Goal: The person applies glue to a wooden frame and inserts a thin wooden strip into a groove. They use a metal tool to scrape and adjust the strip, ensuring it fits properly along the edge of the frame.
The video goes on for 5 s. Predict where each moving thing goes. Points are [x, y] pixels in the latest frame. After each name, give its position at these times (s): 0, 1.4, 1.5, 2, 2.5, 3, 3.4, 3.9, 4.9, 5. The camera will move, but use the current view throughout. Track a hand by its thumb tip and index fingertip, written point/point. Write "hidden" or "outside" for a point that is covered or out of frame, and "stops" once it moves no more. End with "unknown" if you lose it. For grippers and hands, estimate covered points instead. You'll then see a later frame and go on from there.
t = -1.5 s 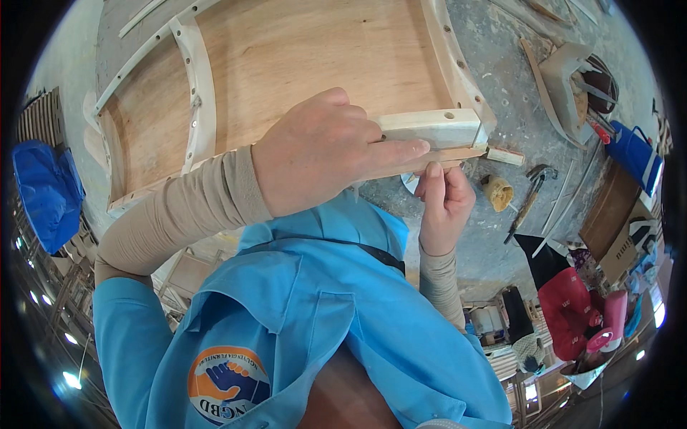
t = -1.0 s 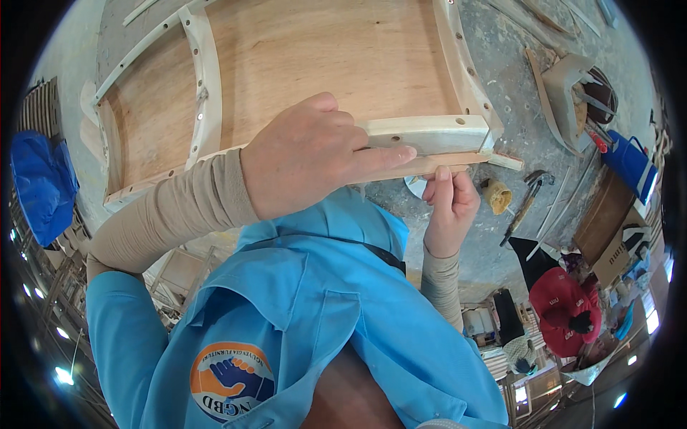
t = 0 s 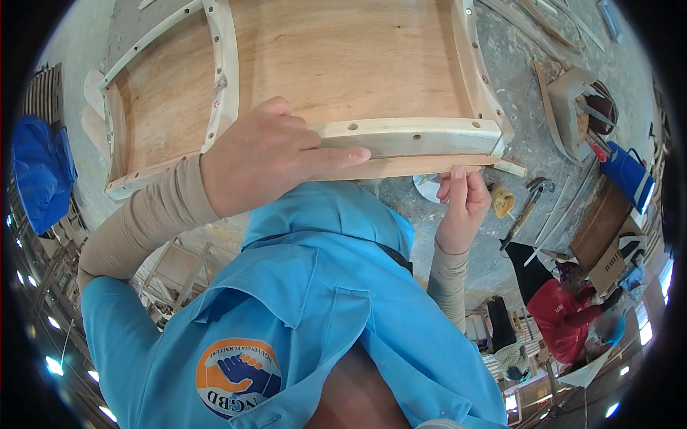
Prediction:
metal blade tool with dark handle: hidden [403, 99] [403, 82] [395, 63] [379, 113] [377, 143] [374, 98] [380, 108] [371, 93] [373, 92]
long thin wooden strip: [376, 168] [291, 138] [293, 136] [368, 137] [385, 147] [386, 146] [381, 135] [383, 143] [375, 138] [377, 137]
left hand: [317, 163]/[368, 152] [400, 159]/[419, 109] [404, 147]/[415, 104] [396, 131]/[399, 104] [372, 156]/[379, 146] [357, 166]/[381, 154] [366, 141]/[365, 137] [368, 146]/[369, 141] [364, 140]/[356, 137] [365, 141]/[356, 139]
right hand: [456, 166]/[442, 175] [447, 144]/[457, 95] [447, 141]/[453, 98] [442, 130]/[446, 102] [460, 153]/[471, 141] [458, 151]/[461, 148] [464, 138]/[471, 134] [461, 145]/[469, 144] [471, 140]/[478, 134] [471, 141]/[478, 136]

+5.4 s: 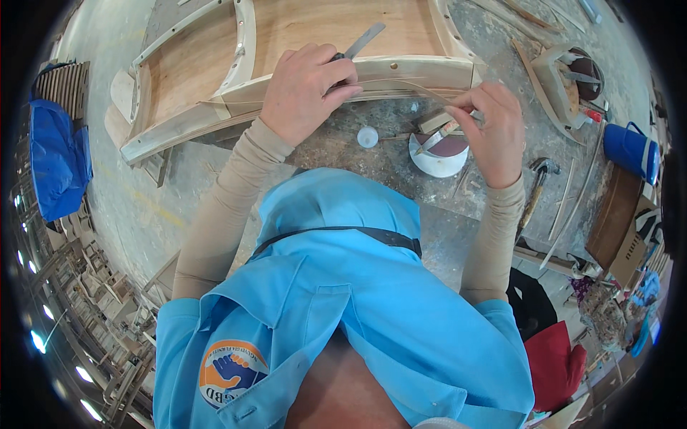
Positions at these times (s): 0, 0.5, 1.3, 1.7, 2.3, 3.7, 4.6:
metal blade tool with dark handle: [357, 45] [354, 53] [354, 49] [354, 52] [364, 84] hidden [384, 98]
long thin wooden strip: [365, 82] [365, 88] [362, 88] [364, 85] [375, 101] [413, 108] [415, 126]
left hand: [357, 91]/[345, 85] [350, 95]/[346, 90] [351, 92]/[346, 85] [350, 95]/[347, 87] [359, 119]/[359, 114] [390, 144]/[399, 134] [379, 151]/[387, 137]
right hand: [453, 110]/[462, 108] [436, 133]/[444, 133] [425, 163]/[431, 162] [451, 151]/[473, 123] [440, 139]/[446, 115] [512, 129]/[513, 121] [422, 123]/[405, 116]

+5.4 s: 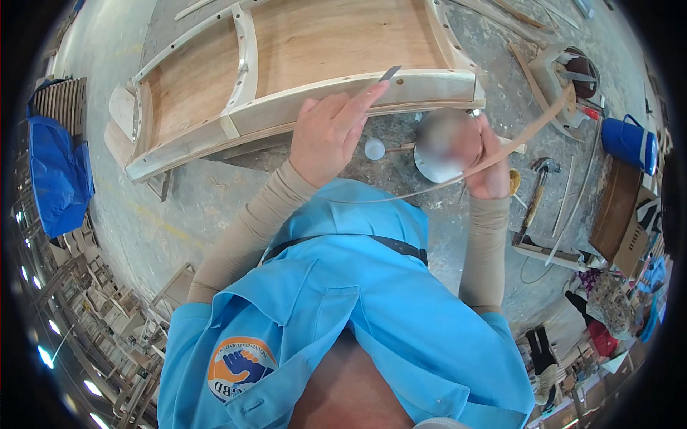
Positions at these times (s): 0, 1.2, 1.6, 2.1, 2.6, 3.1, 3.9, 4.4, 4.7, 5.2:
metal blade tool with dark handle: [384, 79] [364, 93] [375, 90] [381, 94] [389, 94] [387, 97] [369, 102] [384, 98] stops
long thin wooden strip: [478, 168] [494, 83] stops
left hand: [361, 116]/[385, 84] [351, 110]/[372, 81] [360, 98]/[389, 80] [363, 97]/[392, 89] [368, 95]/[401, 90] [363, 99]/[396, 94] [343, 103]/[377, 93] [365, 102]/[393, 94] stops
right hand: [484, 117]/[468, 130] [494, 118]/[513, 94] [476, 103]/[487, 78] [477, 102]/[480, 83] [477, 107]/[482, 92] stops

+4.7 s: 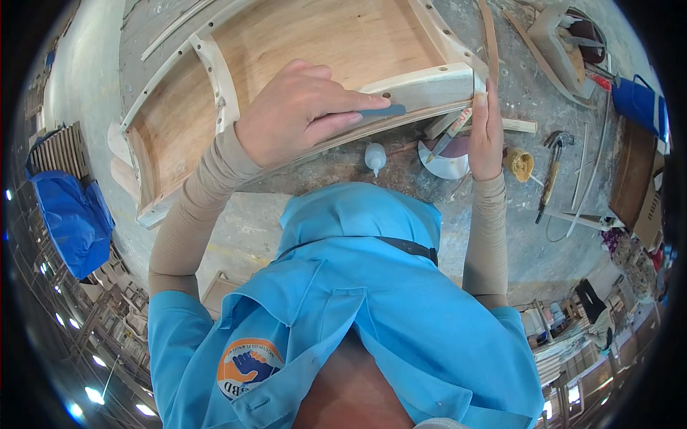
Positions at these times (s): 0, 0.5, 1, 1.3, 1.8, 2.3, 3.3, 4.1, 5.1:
metal blade tool with dark handle: [374, 112] [374, 111] [357, 115] [320, 111] [302, 127] [319, 138] [328, 161] [330, 167] [336, 142]
left hand: [351, 120]/[384, 105] [347, 118]/[382, 103] [337, 123]/[368, 110] [300, 124]/[328, 103] [286, 159]/[299, 128] [303, 172]/[316, 144] [315, 200]/[325, 177] [321, 197]/[328, 175] [325, 166]/[327, 147]
right hand: [478, 94]/[479, 72] [478, 95]/[479, 73] [478, 94]/[474, 66] [476, 93]/[476, 66] [397, 128]/[401, 115] [393, 126]/[399, 123] [423, 150]/[417, 129] [425, 135]/[434, 92] [487, 149]/[490, 141]

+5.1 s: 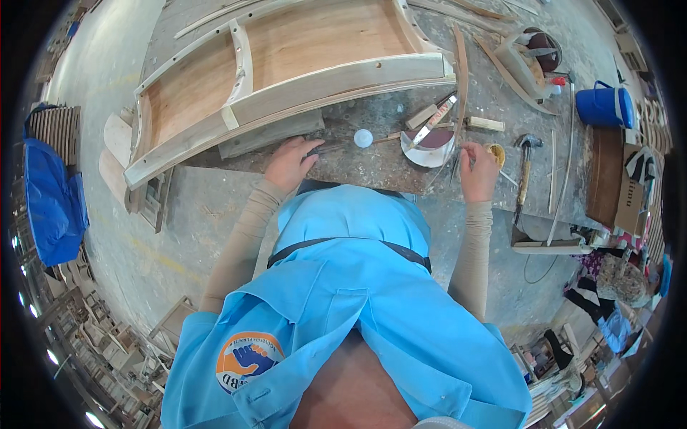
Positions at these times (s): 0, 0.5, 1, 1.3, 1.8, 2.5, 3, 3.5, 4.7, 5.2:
long thin wooden strip: [463, 88] [463, 86] [462, 65] [481, 68] [335, 81] [289, 77] [291, 131] [321, 98] [501, 100] [457, 94]
tapered wooden sliver: hidden hidden hidden hidden hidden hidden hidden hidden [122, 149] [199, 92]
left hand: [314, 159]/[319, 142] [314, 162]/[322, 143] [314, 169]/[325, 151] [339, 171]/[353, 152] [347, 115]/[361, 105] [234, 151]/[238, 147] [246, 179]/[243, 176] [265, 162]/[261, 155] [45, 155]/[48, 133] [177, 69]/[185, 56]
right hand: [461, 152]/[464, 145] [457, 143]/[462, 137] [465, 132]/[472, 124] [473, 133]/[490, 112] [384, 180]/[400, 138] [261, 140]/[267, 98] [275, 145]/[261, 141] [286, 131]/[272, 127] [493, 98]/[480, 84] [472, 83]/[472, 60]

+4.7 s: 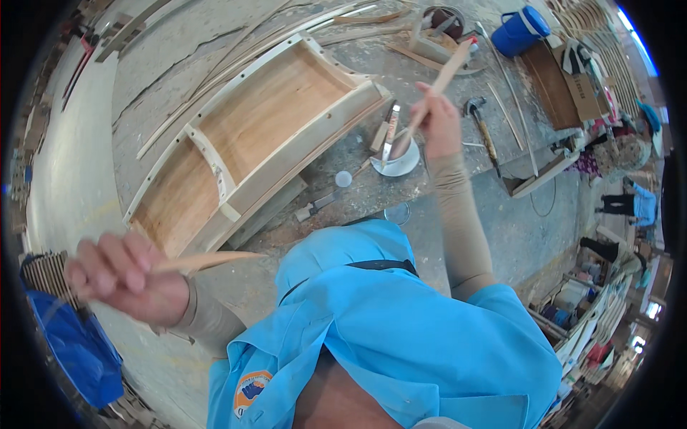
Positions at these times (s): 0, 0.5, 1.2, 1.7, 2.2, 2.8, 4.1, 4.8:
long thin wooden strip: [435, 91] [398, 100] stops
tapered wooden sliver: [166, 266] [202, 199] [219, 211] [277, 239] [277, 229] [250, 223] [262, 188] [265, 185]
left hand: [91, 293]/[85, 272] [172, 185]/[175, 172] [203, 199]/[218, 179] [284, 239]/[284, 236] [286, 231]/[281, 213] [302, 201]/[301, 193] [314, 158]/[314, 154] [317, 154]/[317, 149]
right hand: [428, 93]/[413, 87] [406, 93]/[398, 74] [263, 237]/[256, 232] [295, 208]/[281, 197] [309, 191]/[295, 191] [327, 174]/[318, 164] [375, 130]/[364, 122] [366, 131]/[355, 122]

